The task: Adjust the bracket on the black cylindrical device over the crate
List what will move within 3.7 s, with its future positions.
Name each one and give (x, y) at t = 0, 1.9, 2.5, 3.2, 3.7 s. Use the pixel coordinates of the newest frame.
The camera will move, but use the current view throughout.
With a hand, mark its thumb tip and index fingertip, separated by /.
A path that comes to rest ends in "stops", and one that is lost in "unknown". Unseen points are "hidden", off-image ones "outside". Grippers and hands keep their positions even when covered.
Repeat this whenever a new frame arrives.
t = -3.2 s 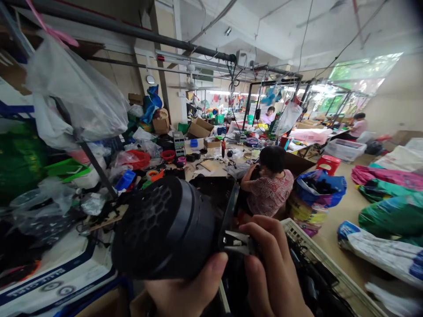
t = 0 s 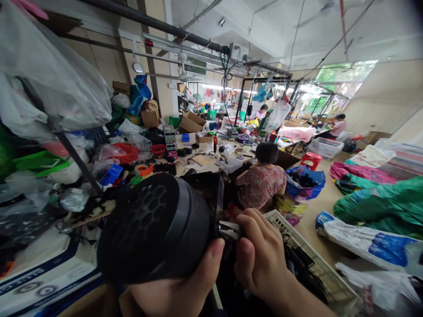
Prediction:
black cylindrical device with bracket: (161, 229) (175, 210) (194, 206) (200, 219) (200, 256)
yellow-handled pliers: (233, 232) (234, 224) (236, 220) (235, 229) (235, 249)
left hand: (207, 230)/(170, 215) (206, 226)/(167, 199) (214, 209)/(192, 184) (209, 203)/(207, 191) (213, 228)/(211, 242)
right hand: (243, 239)/(234, 235) (242, 233)/(232, 229) (242, 228)/(237, 227) (241, 237)/(240, 235) (241, 261)/(247, 249)

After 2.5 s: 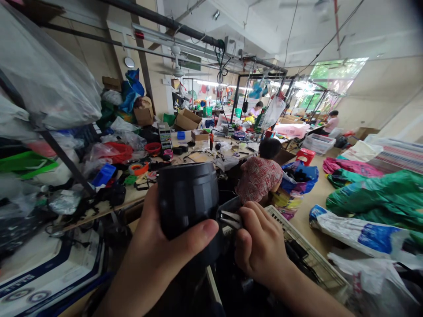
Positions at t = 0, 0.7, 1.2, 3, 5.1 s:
black cylindrical device with bracket: (189, 207) (196, 220) (197, 259) (160, 242) hidden
yellow-handled pliers: (234, 220) (233, 229) (233, 249) (222, 244) (228, 254)
left hand: (211, 210)/(187, 184) (205, 204)/(203, 190) (210, 229)/(209, 243) (194, 253)/(145, 227) unknown
right hand: (240, 228)/(235, 226) (239, 237)/(238, 234) (240, 263)/(246, 248) (229, 252)/(225, 253) (233, 267)/(223, 254)

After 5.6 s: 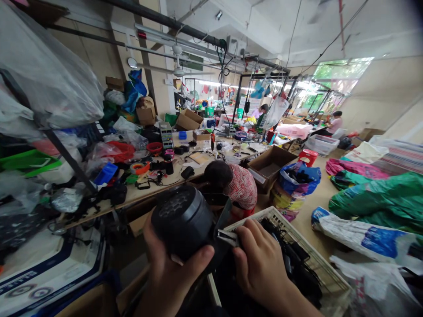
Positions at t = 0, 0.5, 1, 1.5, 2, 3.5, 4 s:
black cylindrical device with bracket: (186, 225) (198, 231) (192, 267) (167, 232) (182, 222) (203, 262) (176, 245)
yellow-handled pliers: (231, 238) (232, 239) (221, 263) (220, 238) (226, 237) (241, 249) (233, 251)
left hand: (208, 235)/(163, 206) (206, 224)/(197, 199) (200, 254)/(211, 248) (182, 246)/(185, 242) (202, 250)/(184, 209) (201, 244)/(207, 228) (211, 258)/(174, 226)
right hand: (235, 245)/(235, 245) (237, 244)/(241, 244) (226, 274)/(231, 245) (226, 251)/(218, 241) (229, 245)/(226, 238) (251, 254)/(247, 237) (238, 260)/(233, 249)

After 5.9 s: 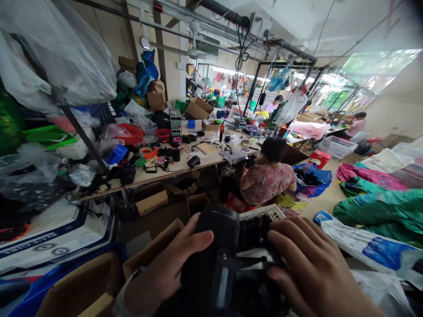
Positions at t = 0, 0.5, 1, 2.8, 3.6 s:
black cylindrical device with bracket: hidden hidden (180, 234) hidden (161, 213)
yellow-handled pliers: (258, 259) (237, 249) (234, 252) (254, 233) (209, 227)
right hand: (266, 268)/(265, 246) (243, 261)/(235, 252) (240, 267)/(234, 255) (258, 243)/(255, 233) (216, 236)/(210, 231)

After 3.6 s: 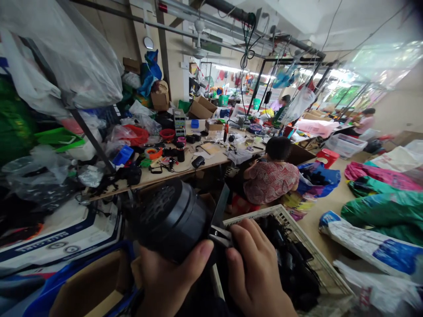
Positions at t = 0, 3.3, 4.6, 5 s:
black cylindrical device with bracket: (173, 220) hidden hidden outside

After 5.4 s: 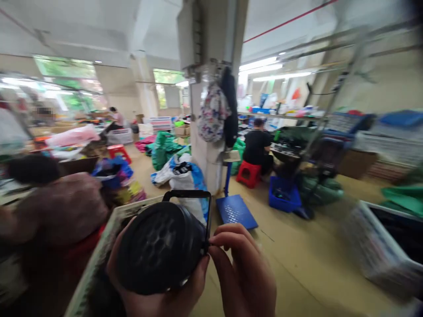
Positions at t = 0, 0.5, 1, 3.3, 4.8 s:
black cylindrical device with bracket: (164, 247) (378, 208) (357, 171) hidden outside
right hand: (214, 247)/(211, 249) outside (388, 185)/(382, 179) (402, 138)/(399, 142) outside

